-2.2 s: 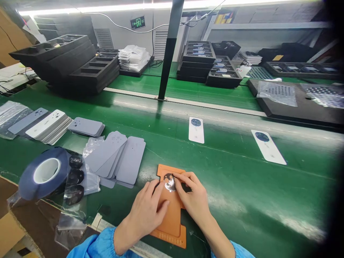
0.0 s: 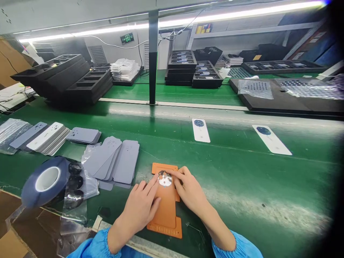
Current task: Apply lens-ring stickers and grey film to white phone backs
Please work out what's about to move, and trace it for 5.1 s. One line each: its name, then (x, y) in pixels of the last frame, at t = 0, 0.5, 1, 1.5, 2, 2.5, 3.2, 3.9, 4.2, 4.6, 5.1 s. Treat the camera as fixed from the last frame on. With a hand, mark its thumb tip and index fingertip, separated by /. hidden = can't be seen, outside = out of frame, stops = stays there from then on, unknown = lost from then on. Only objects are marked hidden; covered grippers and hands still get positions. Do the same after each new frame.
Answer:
black round lens-ring sticker: (165, 178) (165, 178) (165, 178) hidden hidden hidden hidden hidden (140, 175) (153, 134) (159, 122)
white phone back with grey inner side: (126, 161) (126, 161) (146, 178) (165, 191) (165, 196) (165, 196) (164, 196) (146, 200) (139, 196) (155, 145) (161, 130)
white phone back with grey inner side: hidden hidden hidden (148, 165) (127, 157) (129, 162) stops
left hand: (157, 196)/(161, 181) (141, 188)/(143, 174) (135, 202)/(147, 194) (138, 191)/(149, 182) (118, 174)/(124, 165) (157, 216)/(160, 194) (173, 236)/(169, 200) (144, 214)/(143, 189) (136, 199)/(139, 182) (104, 201)/(108, 188) (56, 210)/(68, 202)
right hand: (175, 175)/(165, 172) (175, 174)/(170, 173) (172, 174)/(167, 167) (176, 175)/(176, 160) (175, 187)/(170, 171) (176, 185)/(171, 171) (170, 187)/(158, 176) (172, 203)/(169, 189) (156, 204)/(157, 190) (163, 150)/(169, 142) (165, 132)/(169, 129)

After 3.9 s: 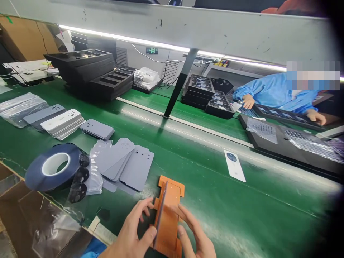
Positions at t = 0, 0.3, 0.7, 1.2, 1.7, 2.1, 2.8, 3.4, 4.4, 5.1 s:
black round lens-ring sticker: hidden (156, 186) (168, 147) (175, 137) (178, 140) stops
black round lens-ring sticker: hidden hidden hidden (75, 195) (90, 195) (95, 190) (88, 187) (133, 196) (171, 193) (171, 194)
white phone back with grey inner side: (160, 214) (153, 208) (168, 158) (174, 144) (179, 147) stops
clear backing strip of the sticker roll: (79, 186) (79, 186) (79, 186) (77, 191) (90, 187) (94, 185) (94, 191) (80, 181) stops
left hand: (154, 227)/(153, 200) (146, 209)/(148, 191) (115, 203)/(120, 190) (61, 200)/(71, 193) (97, 196)/(99, 181) (94, 193)/(98, 186) (85, 187)/(89, 191) (128, 191)/(129, 196) (165, 213)/(167, 192) (163, 213)/(168, 193)
right hand: (179, 223)/(176, 206) (163, 219)/(163, 204) (175, 164)/(180, 158) (177, 147)/(180, 145) (86, 206)/(86, 196) (97, 198)/(96, 185) (104, 197)/(98, 186) (139, 191)/(138, 187) (177, 190)/(173, 188) (179, 192)/(173, 188)

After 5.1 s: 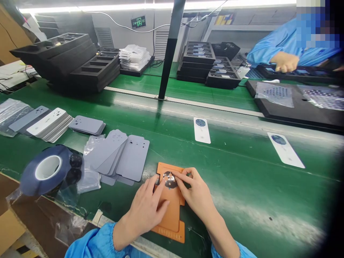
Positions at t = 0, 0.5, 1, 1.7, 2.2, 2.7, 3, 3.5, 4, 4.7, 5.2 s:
black round lens-ring sticker: (170, 180) (171, 180) (171, 180) hidden hidden hidden hidden hidden (149, 177) (165, 118) (160, 122)
white phone back with grey inner side: (133, 158) (133, 158) (133, 158) (166, 191) (172, 200) (171, 199) (171, 200) (169, 201) (146, 199) (164, 126) (160, 130)
left hand: (163, 200)/(166, 180) (162, 201)/(165, 181) (151, 196)/(157, 182) (163, 226)/(177, 220) (160, 231)/(168, 215) (158, 229)/(168, 216) (157, 227)/(167, 215) (159, 235)/(168, 216) (144, 202)/(146, 185) (74, 203)/(78, 192) (60, 193)/(68, 187)
right hand: (178, 177)/(172, 174) (179, 177)/(173, 175) (182, 176)/(177, 175) (180, 180)/(181, 162) (179, 187)/(176, 173) (181, 190)/(170, 173) (171, 194)/(161, 179) (178, 200)/(179, 190) (164, 211)/(160, 198) (169, 129)/(172, 128) (142, 145)/(145, 144)

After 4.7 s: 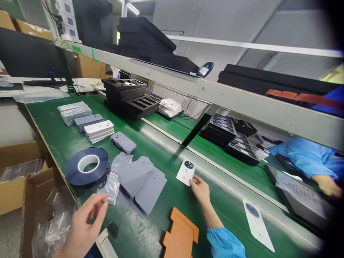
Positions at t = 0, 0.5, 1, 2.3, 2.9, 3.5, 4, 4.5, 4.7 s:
black round lens-ring sticker: (189, 165) (276, 216) stops
black round lens-ring sticker: hidden hidden (104, 196) (100, 188) (180, 229) (182, 232) stops
white phone back with grey inner side: (186, 172) (192, 177) stops
clear backing strip of the sticker roll: (102, 182) (99, 181) (107, 189) (107, 194) (92, 178) stops
left hand: (105, 205)/(108, 197) (91, 189)/(95, 186) (102, 201)/(105, 191) (97, 186)/(97, 185) (163, 243)/(170, 227) (174, 257)/(179, 228) (172, 252)/(180, 228) (172, 242)/(178, 224) (172, 246)/(178, 225)
right hand: (189, 177)/(191, 176) (166, 181)/(166, 180) (106, 203)/(107, 193) (114, 209)/(112, 197) (185, 227)/(182, 222) (189, 233)/(184, 227) stops

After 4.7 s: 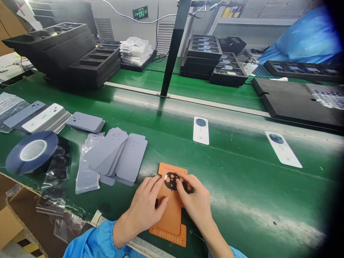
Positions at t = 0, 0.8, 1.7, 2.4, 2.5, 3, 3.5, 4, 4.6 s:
white phone back with grey inner side: (132, 158) (132, 158) (132, 158) (166, 185) (175, 198) (176, 205) (174, 204) (177, 207) (169, 216)
left hand: (164, 197)/(165, 178) (165, 198)/(167, 178) (158, 198)/(162, 183) (149, 216)/(165, 208) (166, 237)/(180, 229) (160, 230)/(173, 215) (162, 230)/(173, 215) (162, 230)/(173, 214) (148, 221)/(151, 193)
right hand: (179, 180)/(175, 176) (180, 181)/(174, 175) (184, 180)/(179, 175) (190, 184)/(181, 169) (190, 185)/(184, 168) (185, 189)/(179, 177) (178, 191)/(170, 175) (168, 197)/(164, 180) (168, 224)/(168, 199)

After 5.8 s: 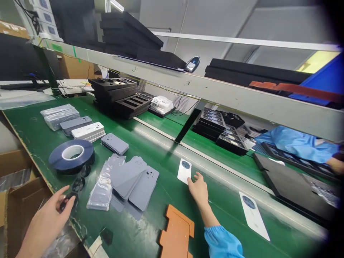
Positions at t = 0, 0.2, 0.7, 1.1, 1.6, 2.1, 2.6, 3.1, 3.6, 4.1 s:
black round lens-ring sticker: hidden hidden (108, 205) (107, 205) (106, 209) (97, 198) (155, 225) (178, 229) stops
clear backing strip of the sticker roll: (77, 188) (85, 189) (107, 194) (106, 193) (105, 197) (103, 200) (81, 193) stops
left hand: (73, 196)/(68, 190) (82, 194)/(80, 189) (107, 207)/(108, 198) (105, 202)/(107, 196) (102, 202)/(104, 201) (93, 197)/(94, 197) (148, 227)/(152, 216) outside/(173, 229) outside/(176, 226) (171, 255)/(177, 229)
right hand: (189, 176)/(195, 172) (176, 178)/(177, 174) (99, 211)/(100, 198) (107, 209)/(105, 197) (108, 220)/(101, 208) (107, 216)/(107, 201) (160, 220)/(158, 217) (184, 228)/(181, 223) stops

